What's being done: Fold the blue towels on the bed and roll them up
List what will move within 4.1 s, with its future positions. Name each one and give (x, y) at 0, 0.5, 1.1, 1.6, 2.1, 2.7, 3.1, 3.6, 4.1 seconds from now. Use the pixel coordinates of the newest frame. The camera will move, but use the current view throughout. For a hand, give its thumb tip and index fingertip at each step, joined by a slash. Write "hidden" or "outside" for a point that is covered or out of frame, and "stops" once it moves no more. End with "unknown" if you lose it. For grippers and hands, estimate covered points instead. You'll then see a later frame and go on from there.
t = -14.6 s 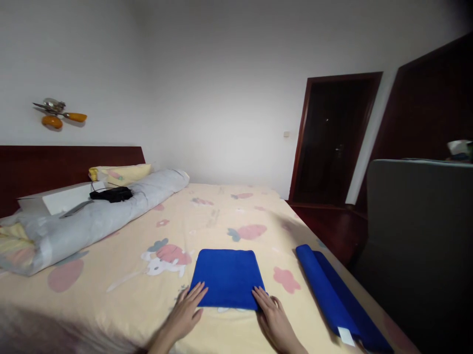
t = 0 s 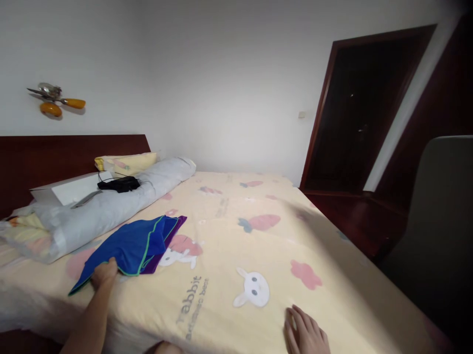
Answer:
blue towel with green trim: hidden (148, 249) (225, 294) (227, 298) (233, 300) (237, 302) (243, 297) (253, 300) (276, 281)
right hand: (286, 323)/(287, 310) (286, 323)/(286, 309) (260, 325)/(259, 315) (258, 326)/(261, 323) (266, 302)/(265, 311) (281, 309)/(275, 308) (279, 296)/(277, 296) (316, 298)/(311, 299) (330, 248)/(325, 248)

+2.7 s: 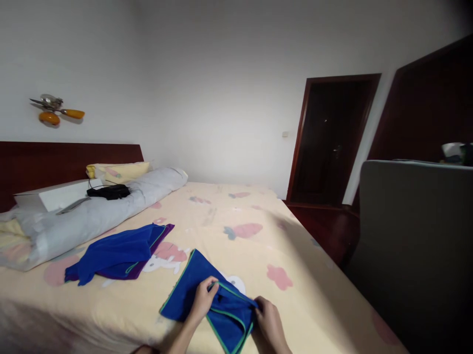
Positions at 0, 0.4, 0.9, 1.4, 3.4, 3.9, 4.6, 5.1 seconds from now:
blue towel with green trim: (215, 303) (221, 297) (226, 293) (247, 278) (247, 282) (240, 287) (234, 289) (235, 281)
left hand: (220, 284)/(219, 286) (203, 295)/(208, 281) (199, 267)/(203, 257) (206, 244)/(206, 248) (210, 288)/(208, 280) (167, 291)/(158, 293) (216, 287)/(220, 273) (195, 253)/(193, 245)
right hand: (255, 309)/(251, 309) (251, 293)/(251, 295) (277, 289)/(275, 292) (291, 247)/(290, 249) unknown

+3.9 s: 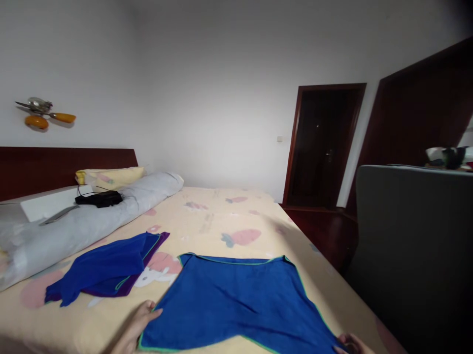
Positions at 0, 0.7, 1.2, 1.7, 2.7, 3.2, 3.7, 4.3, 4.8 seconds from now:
blue towel with green trim: (240, 300) (234, 303) (234, 293) (236, 294) (235, 301) (236, 303) (236, 305) (234, 297) (234, 297)
left hand: (161, 308)/(151, 310) (214, 300)/(218, 284) (192, 263)/(190, 254) (180, 259)/(180, 259) (171, 290)/(169, 276) unknown

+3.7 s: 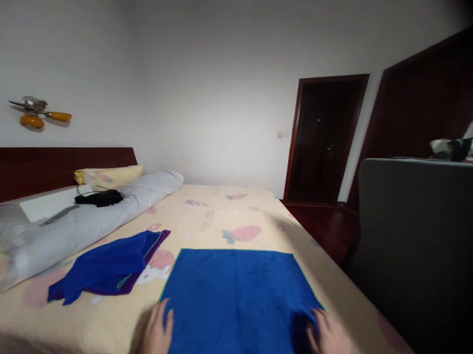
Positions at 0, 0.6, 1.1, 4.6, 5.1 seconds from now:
blue towel with green trim: (238, 301) (236, 293) (236, 293) (235, 289) (229, 255)
left hand: (169, 315)/(170, 301) (172, 289)/(168, 276) (232, 270)/(234, 260) (207, 212)/(203, 215) (176, 221)/(179, 215)

